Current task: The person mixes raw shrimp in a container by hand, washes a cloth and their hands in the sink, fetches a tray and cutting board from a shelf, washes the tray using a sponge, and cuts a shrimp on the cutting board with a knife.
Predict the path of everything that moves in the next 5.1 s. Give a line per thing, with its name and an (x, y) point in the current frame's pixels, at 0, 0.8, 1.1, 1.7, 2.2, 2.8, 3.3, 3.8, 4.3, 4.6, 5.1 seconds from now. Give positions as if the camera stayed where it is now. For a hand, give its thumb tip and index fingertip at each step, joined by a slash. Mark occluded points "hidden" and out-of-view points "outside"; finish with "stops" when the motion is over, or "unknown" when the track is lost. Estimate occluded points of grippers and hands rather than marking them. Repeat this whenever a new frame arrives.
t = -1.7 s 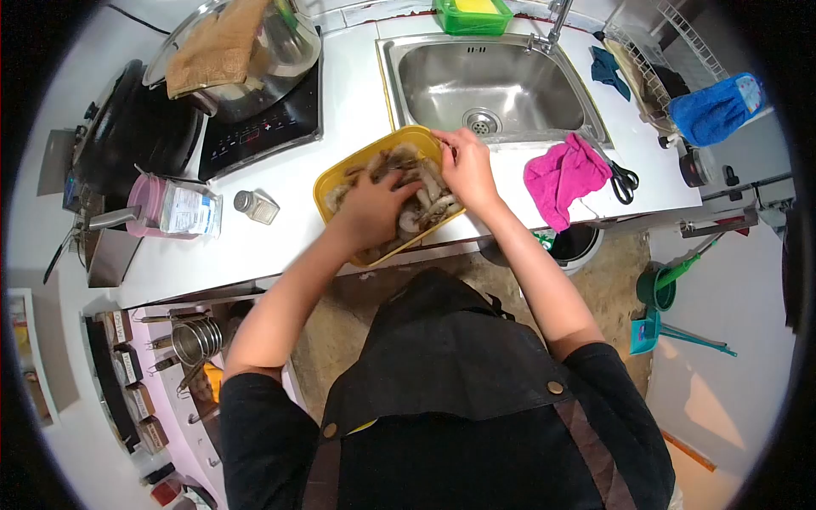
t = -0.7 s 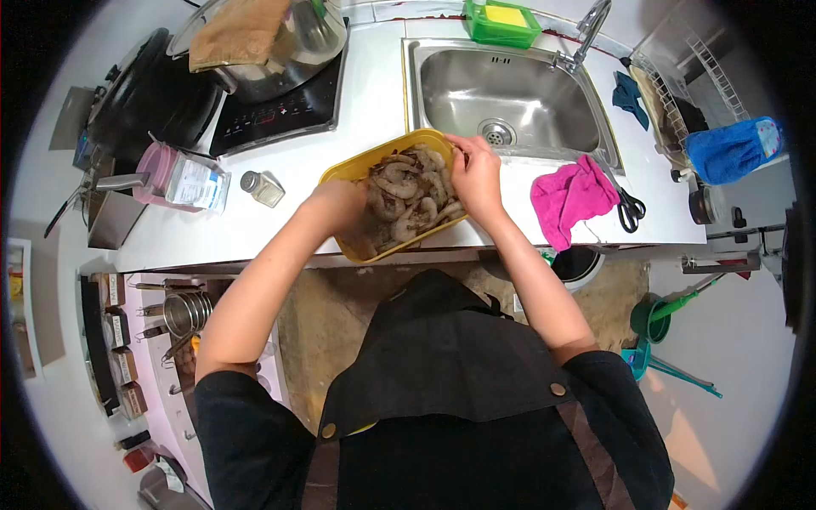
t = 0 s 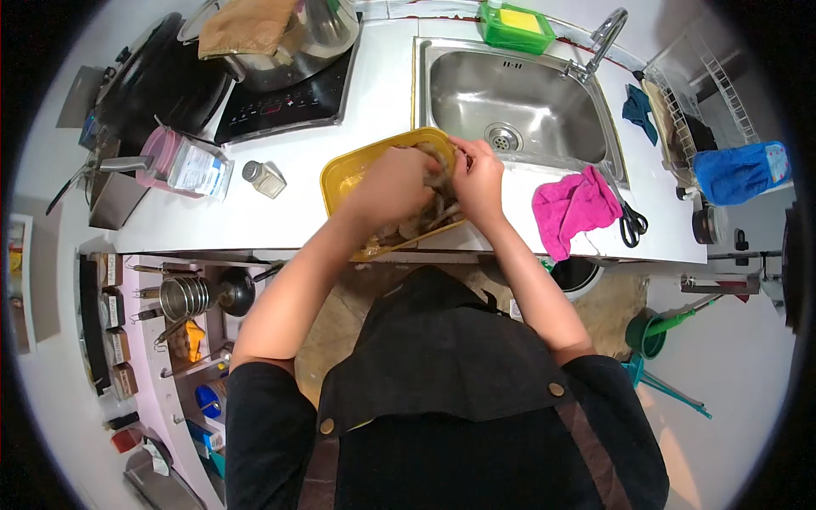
pile of raw shrimp: (408, 204) (405, 200) (404, 204) (393, 199) (397, 193) (398, 197) (391, 190) (422, 179) (438, 152) stops
left hand: (423, 196)/(432, 173) (432, 137)/(439, 148) (416, 213)/(429, 203) (370, 229)/(378, 179) (386, 218)/(378, 164) (377, 216)/(382, 164) (382, 211)/(388, 154) (392, 195)/(395, 157) (545, 123)/(540, 106) (574, 163)/(573, 146) (592, 100)/(590, 104)
right hand: (461, 152)/(454, 138) (459, 154)/(451, 139) (461, 152)/(454, 137) (425, 230)/(400, 171) (413, 191)/(395, 161) (419, 208)/(406, 162) (409, 200)/(402, 167) (566, 81)/(568, 79) (568, 61)/(567, 73) (582, 49)/(570, 51) (562, 49)/(554, 56)

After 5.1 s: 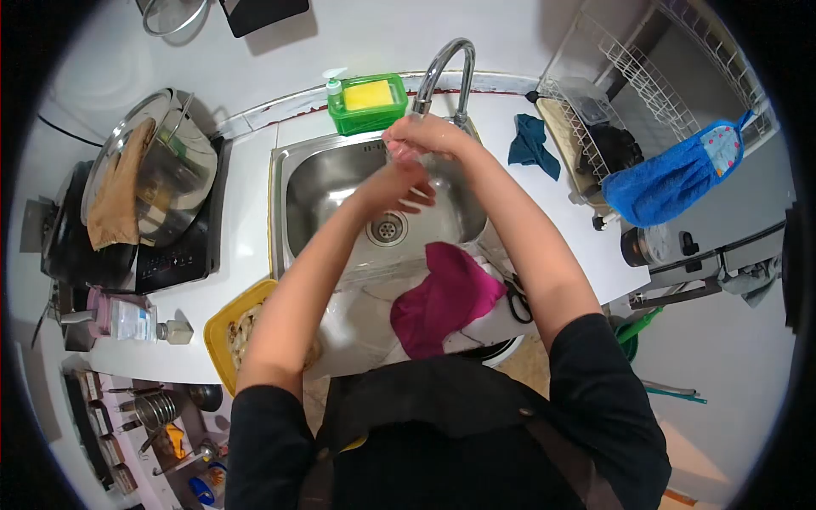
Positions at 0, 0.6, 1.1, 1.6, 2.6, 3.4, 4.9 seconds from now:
pink cloth: (444, 300) (444, 300) (434, 236) (397, 162) (381, 182) (410, 198) (401, 162)
left hand: (431, 186)/(434, 189) (425, 163)/(428, 163) (436, 124)/(442, 136) (391, 122)/(395, 132) (381, 133)/(384, 134) (425, 150)/(427, 155) (406, 140)/(407, 139)
right hand: (388, 132)/(387, 141) (447, 213)/(452, 204) (442, 117)/(445, 120) (410, 139)/(402, 157) (419, 138)/(412, 161) (407, 128)/(410, 135) (404, 139)/(400, 151)

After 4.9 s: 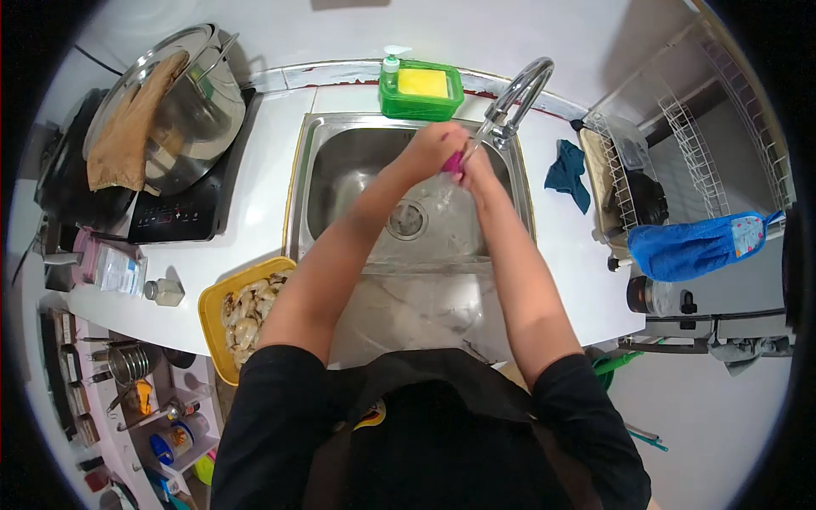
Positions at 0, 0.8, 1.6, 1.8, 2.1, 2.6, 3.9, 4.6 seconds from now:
pink cloth: (453, 163) (450, 167) (467, 160) (459, 153) (441, 168) (444, 162) (452, 196) (468, 194)
left hand: (463, 141)/(463, 141) (475, 166)/(469, 162) (483, 171)/(470, 180) (474, 189)/(463, 189) (455, 170)/(456, 176) (459, 150)/(460, 154) (439, 156)/(438, 168) (473, 249)/(476, 242)
right hand: (454, 138)/(448, 149) (462, 133)/(464, 134) (460, 151)/(451, 139) (439, 139)/(436, 144) (432, 144)/(453, 141) (462, 135)/(443, 146) (464, 182)/(449, 201) (400, 161)/(443, 166)

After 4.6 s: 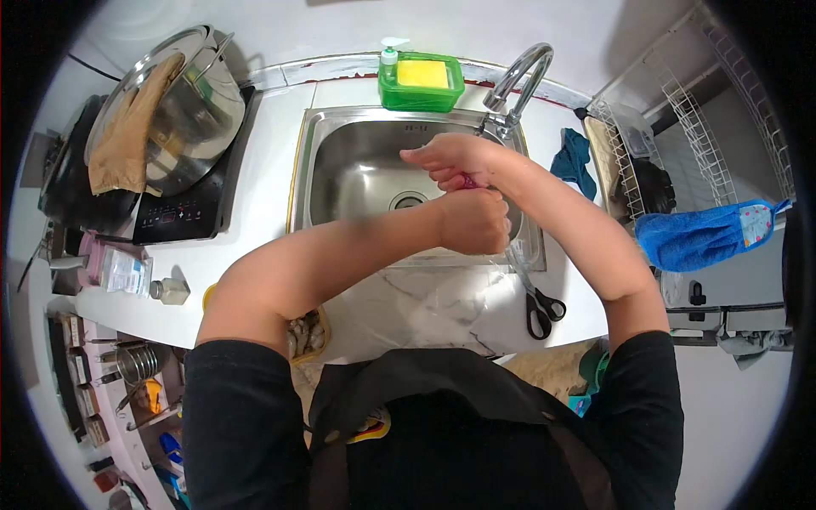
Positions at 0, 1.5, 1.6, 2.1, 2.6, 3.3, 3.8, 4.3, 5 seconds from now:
yellow plastic container: (274, 319) (274, 319) (274, 319) (274, 319) (274, 319) (274, 319) (274, 319) (259, 322) (242, 342)
pink cloth: (469, 184) (451, 186) (458, 193) (356, 128) (273, 186) (293, 119) (278, 127) stops
left hand: (477, 240)/(479, 232) (444, 157)/(452, 145) (454, 182)/(457, 162) (305, 79)/(323, 77) (307, 161)/(288, 138) (324, 116)/(325, 94) (340, 286)/(343, 238) (222, 410)/(218, 398) (109, 285)/(106, 296)
right hand: (399, 151)/(443, 156) (476, 147)/(470, 148) (485, 137)/(481, 138) (443, 95)/(439, 88) (503, 181)/(496, 175) (489, 177)/(484, 174) (389, 224)/(383, 221) (314, 307)/(320, 305) (332, 365)/(332, 345)

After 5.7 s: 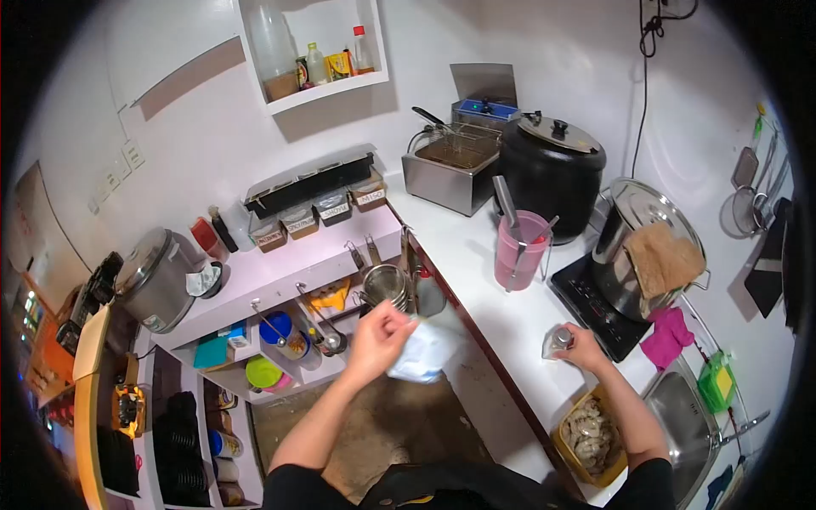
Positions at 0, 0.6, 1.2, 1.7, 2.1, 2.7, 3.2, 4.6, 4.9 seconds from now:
white and blue plastic packet: (422, 352) (290, 299) (287, 343) (245, 352) (253, 349) (268, 305) (291, 105) hidden hidden
glass spice shaker: (557, 342) (375, 219) (270, 299) (242, 149) (314, 63) (321, 70) (304, 71) hidden hidden
left hand: (415, 324)/(402, 327) (269, 279)/(276, 269) (264, 329)/(267, 331) (223, 329)/(233, 345) (227, 333)/(235, 342) (252, 293)/(256, 286) (277, 72)/(279, 70) (387, 17)/(387, 6) (443, 279)/(458, 299)
right hand: (554, 359)/(559, 334) (381, 234)/(390, 218) (281, 311)/(274, 303) (262, 158)/(266, 144) (320, 59)/(335, 43) (328, 69)/(340, 55) (334, 99)/(340, 92) (414, 401)/(419, 406) (386, 501)/(389, 500)

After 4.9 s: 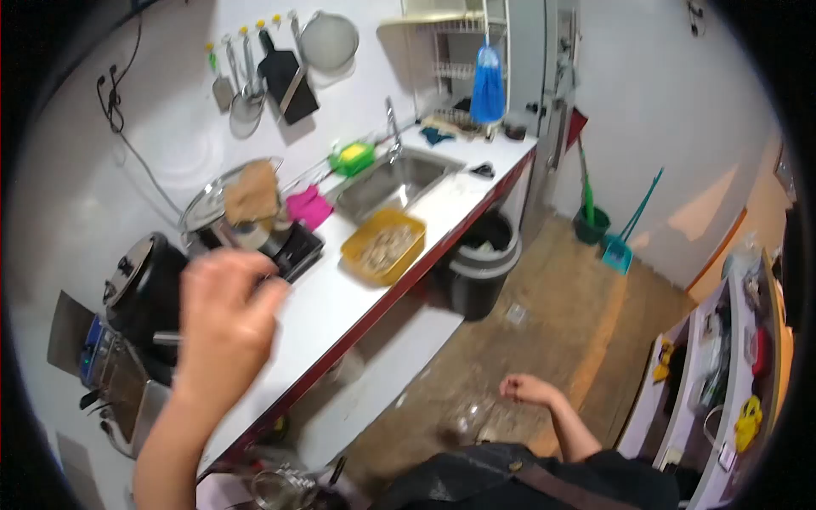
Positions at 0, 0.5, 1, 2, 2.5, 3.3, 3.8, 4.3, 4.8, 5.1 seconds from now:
pale yellow tray: (427, 19) (427, 19) (427, 19) (423, 3) (419, 6) (411, 1) hidden hidden hidden hidden
white cutting board: hidden hidden hidden (454, 15) (454, 17) (456, 18) (437, 96) (470, 176) (489, 203) (483, 195)
left hand: (257, 310)/(276, 286) (481, 179)/(505, 171) (435, 39)/(428, 42) outside (437, 6)/(436, 8) (437, 23)/(432, 23) (446, 115)/(436, 118) (509, 194)/(493, 200) (521, 221)/(503, 226) (514, 213)/(496, 220)
right hand: (503, 392)/(502, 391) (572, 324)/(569, 324) (608, 233)/(608, 234) (453, 1)/outside (454, 2)/outside outside (447, 12)/(446, 6) (450, 17)/(451, 10) (489, 174)/(480, 161) (491, 165)/(485, 154)

